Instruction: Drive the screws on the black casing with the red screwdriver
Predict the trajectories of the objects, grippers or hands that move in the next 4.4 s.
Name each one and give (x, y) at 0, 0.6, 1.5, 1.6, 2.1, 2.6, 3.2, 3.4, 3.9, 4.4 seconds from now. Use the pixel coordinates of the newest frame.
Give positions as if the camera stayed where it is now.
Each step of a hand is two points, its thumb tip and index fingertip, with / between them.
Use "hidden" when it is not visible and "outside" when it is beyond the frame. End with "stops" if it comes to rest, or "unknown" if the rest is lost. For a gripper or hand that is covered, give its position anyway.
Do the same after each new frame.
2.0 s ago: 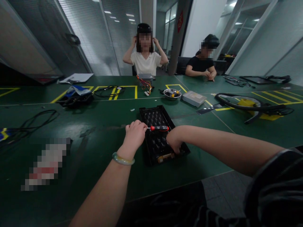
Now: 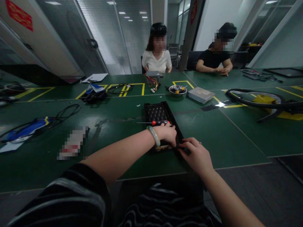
right hand: (181, 149)/(181, 147) (181, 148)/(181, 147) (179, 150)/(181, 149) (178, 151)/(180, 150) (177, 153)/(177, 151) (170, 148)/(172, 148) stops

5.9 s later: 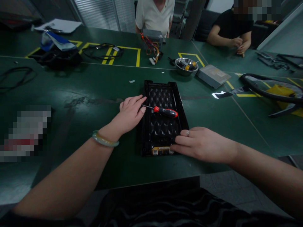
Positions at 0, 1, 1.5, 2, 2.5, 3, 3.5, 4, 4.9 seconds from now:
red and black screwdriver: (161, 111) (161, 111) (161, 111) (161, 111) (161, 111) (161, 111) (161, 109) (195, 96) (213, 114)
right hand: (180, 150)/(176, 148) (181, 150)/(174, 148) (179, 144)/(178, 145) (177, 145)/(177, 147) (177, 146)/(178, 148) (175, 147)/(179, 148) (175, 146)/(179, 146) (197, 99)/(187, 88) (215, 127)/(198, 108)

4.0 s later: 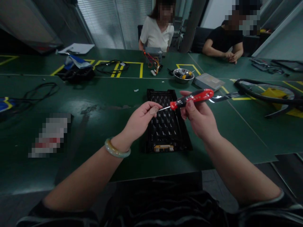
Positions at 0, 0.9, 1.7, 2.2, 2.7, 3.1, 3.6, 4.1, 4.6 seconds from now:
red and black screwdriver: (187, 100) (199, 112) (194, 113) (194, 111) (195, 112) (194, 113) (193, 112) stops
left hand: (156, 107)/(160, 108) (177, 146)/(175, 142) (177, 145)/(175, 144) (176, 146)/(175, 144) (174, 140)/(173, 137) (151, 115)/(150, 108) (153, 116)/(153, 109) (170, 141)/(173, 141) (171, 145)/(174, 145)
right hand: (186, 102)/(180, 94) (197, 120)/(186, 108) (188, 130)/(185, 114) (190, 126)/(183, 109) (189, 127)/(186, 112) (193, 125)/(187, 117) (194, 123)/(187, 115) (193, 121)/(185, 113) (194, 119)/(183, 107)

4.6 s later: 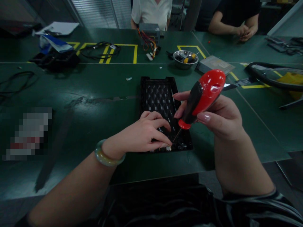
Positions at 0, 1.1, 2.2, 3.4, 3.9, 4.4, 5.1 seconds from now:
red and black screwdriver: (196, 104) (196, 108) (199, 113) (208, 104) (225, 90) (177, 111) (168, 114)
left hand: (167, 145)/(171, 145) (174, 145)/(173, 143) (176, 147)/(174, 144) (175, 147)/(174, 144) (175, 147)/(178, 142) (156, 109)/(161, 110) (145, 105)/(141, 95)
right hand: (198, 118)/(183, 98) (193, 131)/(180, 107) (191, 127)/(180, 89) (205, 114)/(202, 91) (222, 97)/(222, 74) (179, 112)/(169, 106) (176, 111)/(161, 111)

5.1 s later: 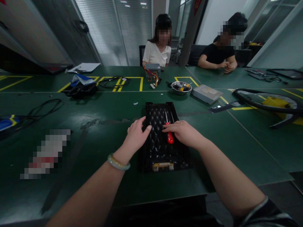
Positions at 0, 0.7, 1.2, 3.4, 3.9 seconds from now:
black plastic casing: (163, 136) (164, 137) (163, 138) hidden outside
red and black screwdriver: (169, 134) (284, 147) stops
left hand: (149, 126)/(146, 117) (148, 129)/(148, 122) (147, 129)/(146, 122) (150, 126)/(148, 123) (154, 131)/(156, 124)
right hand: (175, 132)/(162, 131) (178, 133)/(174, 127) (179, 132)/(175, 128) unknown

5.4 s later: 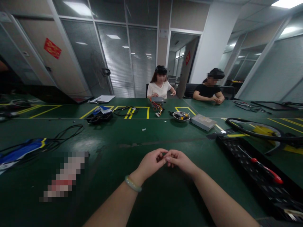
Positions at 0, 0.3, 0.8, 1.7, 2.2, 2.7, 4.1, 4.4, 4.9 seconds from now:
black plastic casing: (258, 175) (258, 175) (258, 175) (258, 175) (258, 175) (267, 181) (172, 168) (170, 165) (171, 164)
red and black screwdriver: (263, 168) (263, 168) (263, 168) (263, 168) (263, 168) (263, 168) (263, 168) (263, 168) (175, 156)
left hand: (168, 159)/(168, 153) (167, 158)/(169, 153) (165, 157)/(167, 152) (164, 155)/(166, 149) (163, 152)/(165, 149) (162, 153)/(165, 149) (158, 147)/(154, 141) stops
right hand: (166, 159)/(166, 159) (167, 156)/(168, 158) (166, 157)/(168, 156) (224, 148)/(225, 142) (302, 178)/(295, 180) (284, 171)/(284, 176) (189, 160)/(187, 165) (187, 159)/(186, 164) (183, 169)/(182, 166)

